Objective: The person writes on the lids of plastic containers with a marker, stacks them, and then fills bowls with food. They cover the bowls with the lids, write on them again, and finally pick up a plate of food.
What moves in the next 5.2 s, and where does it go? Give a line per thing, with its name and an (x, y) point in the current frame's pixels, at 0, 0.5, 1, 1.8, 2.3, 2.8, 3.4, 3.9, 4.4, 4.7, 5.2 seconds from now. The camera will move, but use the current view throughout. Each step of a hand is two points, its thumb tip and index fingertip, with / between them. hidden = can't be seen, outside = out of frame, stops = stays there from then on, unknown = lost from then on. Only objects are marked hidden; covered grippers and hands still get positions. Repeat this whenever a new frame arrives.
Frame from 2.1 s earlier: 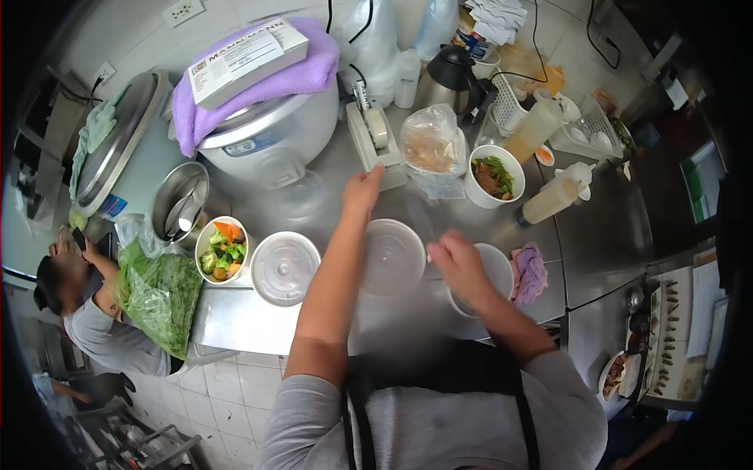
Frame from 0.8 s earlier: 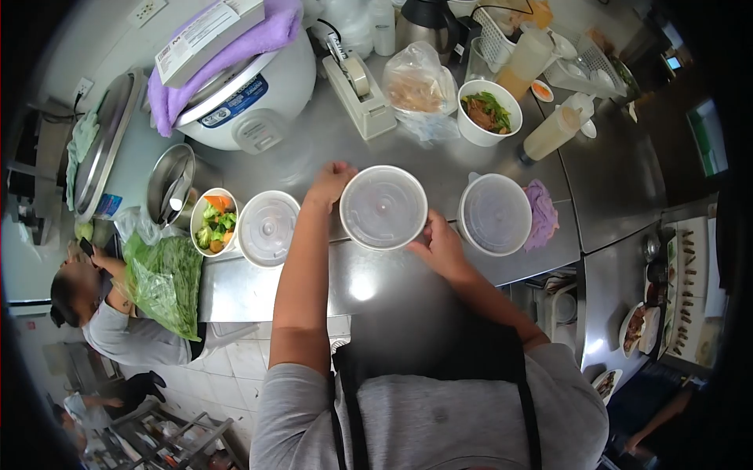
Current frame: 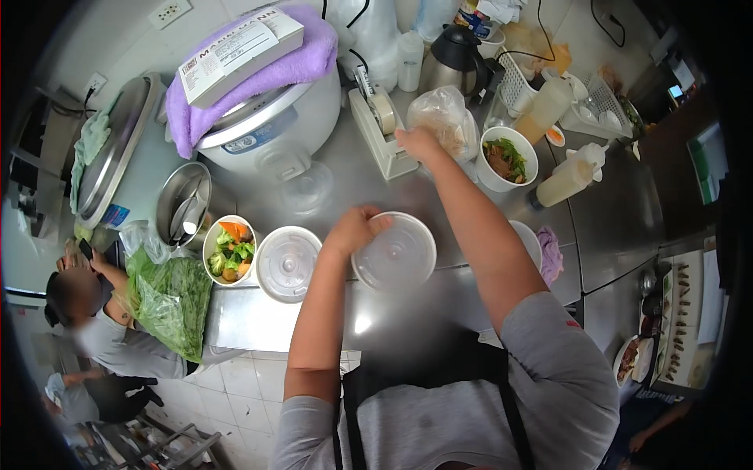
white container with clear lid: (289, 263) (289, 263) (289, 263) (289, 263) (289, 263) (289, 263) (289, 263) (289, 263) (298, 265) (330, 274) (348, 264)
white container with clear lid: (394, 251) (387, 253) (387, 253) (387, 253) (387, 253) (433, 235) (427, 230) stops
white container with clear lid: (526, 244) (526, 244) (526, 244) (490, 253) (508, 241) stops
left hand: (390, 214)/(381, 215) (412, 156)/(403, 163) (438, 163)/(429, 166) (443, 232)/(446, 229) (440, 276)/(421, 233) (456, 256)/(452, 227) (401, 159)/(390, 166) (273, 163)/(276, 163) (187, 239)/(191, 235) (229, 225)/(233, 223) (322, 251)/(323, 253)
right hand: (395, 129)/(404, 139) (471, 279)/(477, 282) (530, 271)/(532, 271) (533, 274)/(533, 261) (547, 209)/(546, 189) (391, 129)/(398, 141) (472, 289)/(477, 291) (396, 324)/(397, 319) (330, 310)/(332, 304) (367, 313)/(372, 310) (382, 287)/(390, 289)

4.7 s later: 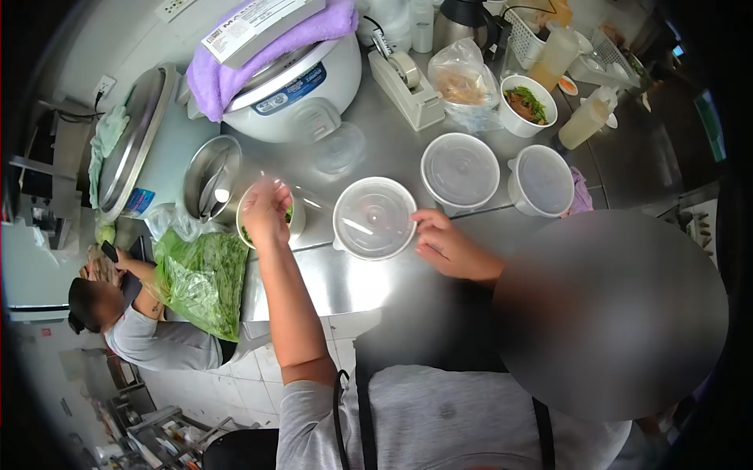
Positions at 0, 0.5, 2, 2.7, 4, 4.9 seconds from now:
white container with clear lid: (374, 219) (388, 215) (372, 202) (385, 214) (384, 226) (388, 224)
white marker pen: (382, 43) (382, 43) (384, 36) (414, 185) (404, 204) (415, 194)
black marker cap: hidden hidden (372, 73) (322, 217) (341, 247) (342, 243)
left hand: (266, 180)/(270, 178) (361, 203)/(362, 205) (349, 198)/(320, 181) (347, 214)/(328, 210) (362, 239)/(344, 236) (361, 238)/(344, 233)
right hand: (418, 251)/(422, 249) (425, 233)/(432, 236) (387, 24)/(388, 32) (397, 189)/(400, 191) (378, 223)/(389, 222) (388, 209)/(398, 207)

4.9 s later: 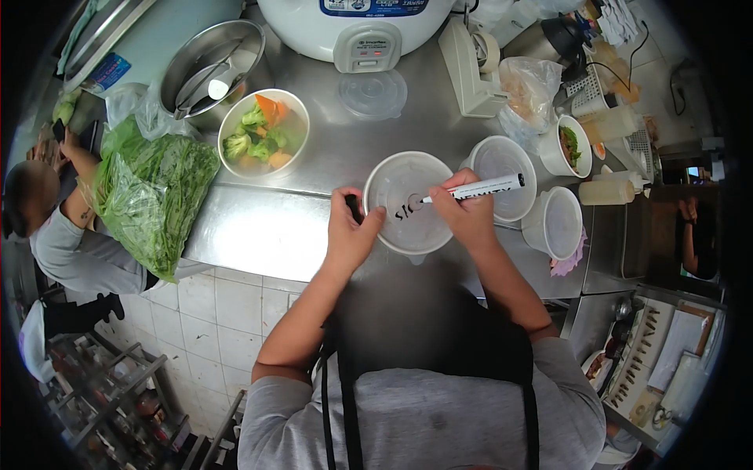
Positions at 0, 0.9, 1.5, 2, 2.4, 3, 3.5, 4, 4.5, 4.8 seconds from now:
white container with clear lid: (409, 202) (412, 203) (413, 204) (415, 203) (432, 214) stops
white marker pen: (474, 189) (475, 190) (481, 182) (484, 178) (547, 188) (545, 168) (543, 168) (554, 168) stops
black marker cap: (353, 206) (364, 174) (364, 175) (364, 174) (419, 133) (475, 147) stops
left hand: (381, 209)/(360, 194) (385, 178)/(376, 172) (385, 179)/(375, 172) (385, 179)/(377, 173) (443, 156)/(417, 135) (493, 160)/(467, 152) (492, 161)/(468, 154) (488, 160)/(467, 153) stops
right hand: (433, 190)/(445, 193) (435, 188)/(448, 191) (441, 185)/(453, 188) (449, 181)/(461, 182) (524, 177)/(528, 183) (519, 156)/(523, 164) (518, 157)/(521, 164) (527, 159)/(529, 166) (528, 163)/(531, 171) (533, 164)/(535, 171)

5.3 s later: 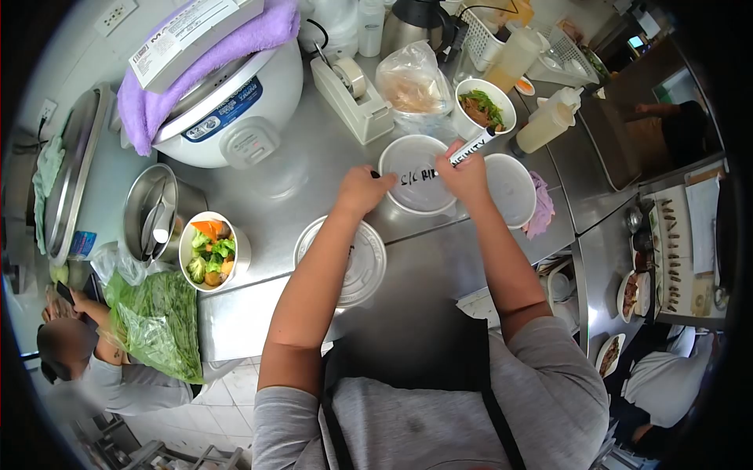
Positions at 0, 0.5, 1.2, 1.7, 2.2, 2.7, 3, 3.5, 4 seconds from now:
white container with clear lid: (508, 192) (508, 192) (491, 187) (491, 188) (494, 189) stops
white marker pen: (468, 148) (474, 149) (533, 182) (538, 179) (550, 174) (546, 176) (551, 178) (559, 179) (544, 194)
left hand: (394, 176)/(378, 182) (394, 177)/(380, 181) (483, 222)/(493, 200) (479, 227)/(491, 200) (481, 226)/(491, 199) (482, 226)/(490, 201) (488, 228)/(492, 201) (487, 227)/(491, 201) (483, 205)/(469, 192)
right hand: (440, 155)/(448, 160) (445, 160)/(452, 163) (508, 183)/(512, 186) (513, 179)/(517, 183) (525, 174)/(528, 179) (521, 179)/(526, 184) (528, 176)/(532, 181) (534, 175)/(537, 181) (531, 183)/(538, 178)

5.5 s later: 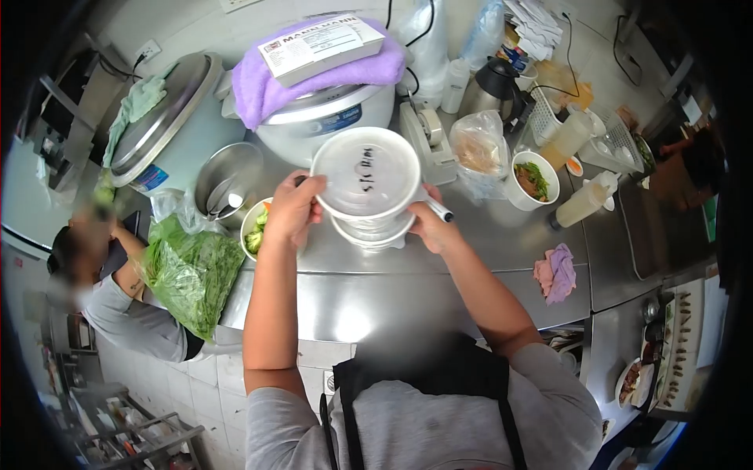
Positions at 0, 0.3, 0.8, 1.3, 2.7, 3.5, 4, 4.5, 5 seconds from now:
white container with clear lid: (366, 175) (315, 168) stops
white container with clear lid: (374, 239) (351, 224) stops
white container with clear lid: (371, 223) (341, 206) stops
white marker pen: (435, 207) (427, 183) (455, 269) (433, 89) hidden hidden hidden (419, 95) (419, 95)
white bowl of broccoli and carrots: (259, 230) (259, 230) (259, 230) (272, 238) (436, 267) stops
white bowl of meat and greens: (532, 181) (532, 181) (532, 181) (532, 181) (532, 181) (532, 181) (532, 181) (532, 181) (494, 260)
stack of clear plastic lids: hidden hidden hidden hidden hidden hidden (567, 360) (543, 224) (532, 191)
left hand: (325, 176)/(321, 180) (267, 192)/(259, 203) (411, 270)/(400, 250) (238, 234)/(233, 231) (446, 256)/(423, 235) (559, 358)/(570, 346) (559, 387)/(558, 382) (551, 234)/(550, 236) (499, 228)/(491, 228)
right hand: (407, 202)/(415, 186) (415, 170)/(406, 170) (405, 267)/(414, 267) (416, 92)/(432, 94) (554, 370)/(554, 367) (540, 417)/(540, 419) (568, 388)/(575, 391) (553, 264)/(560, 260) (548, 263)/(555, 250)

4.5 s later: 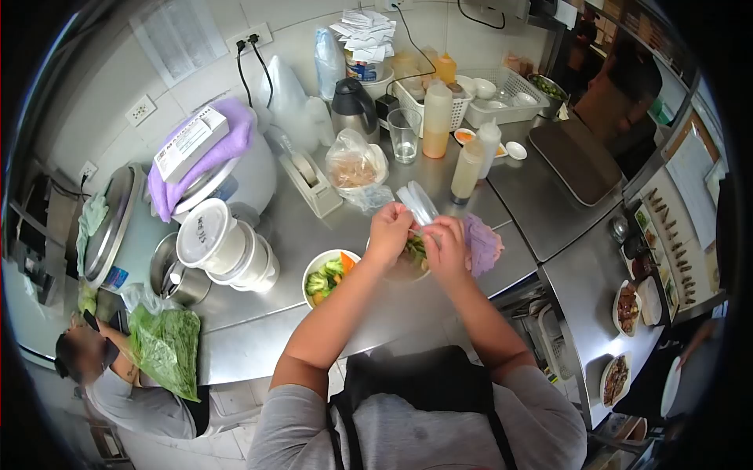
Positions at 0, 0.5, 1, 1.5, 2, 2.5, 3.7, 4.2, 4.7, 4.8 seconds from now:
white bowl of broccoli and carrots: (331, 278) (331, 278) (331, 278) (331, 278) (331, 278) (331, 278) (334, 272) (307, 285) stops
white bowl of meat and greens: (409, 254) (403, 251) (429, 250) (433, 258) (419, 237) (416, 228) (409, 218) stops
small purple cloth: (480, 242) (472, 240) (441, 216) (439, 216) (445, 271) (442, 258) (379, 262) (457, 251) stops
small pink cloth: (497, 246) (458, 252) (475, 257) (475, 246) (468, 238) (469, 239) (469, 239) hidden hidden hidden
stack of clear plastic lids: (418, 206) (415, 181) (415, 181) (415, 181) (415, 181) (415, 181) (415, 181) (415, 181) hidden hidden
left hand: (411, 212)/(410, 214) (382, 228)/(378, 230) (404, 232)/(399, 232) (410, 242)/(406, 248) (388, 230)/(392, 228) (390, 233)/(394, 233) (304, 259)/(308, 259) (280, 291)/(279, 280) (272, 274)/(254, 265) (303, 247)/(291, 236)
right hand: (424, 238)/(427, 231) (457, 238)/(459, 223) (440, 222)/(437, 218) (437, 226)/(434, 216) (453, 250)/(448, 245) (445, 237)/(449, 224) (353, 249)/(357, 247) (446, 221)/(446, 215) (411, 188)/(421, 159) (412, 184)/(419, 155)

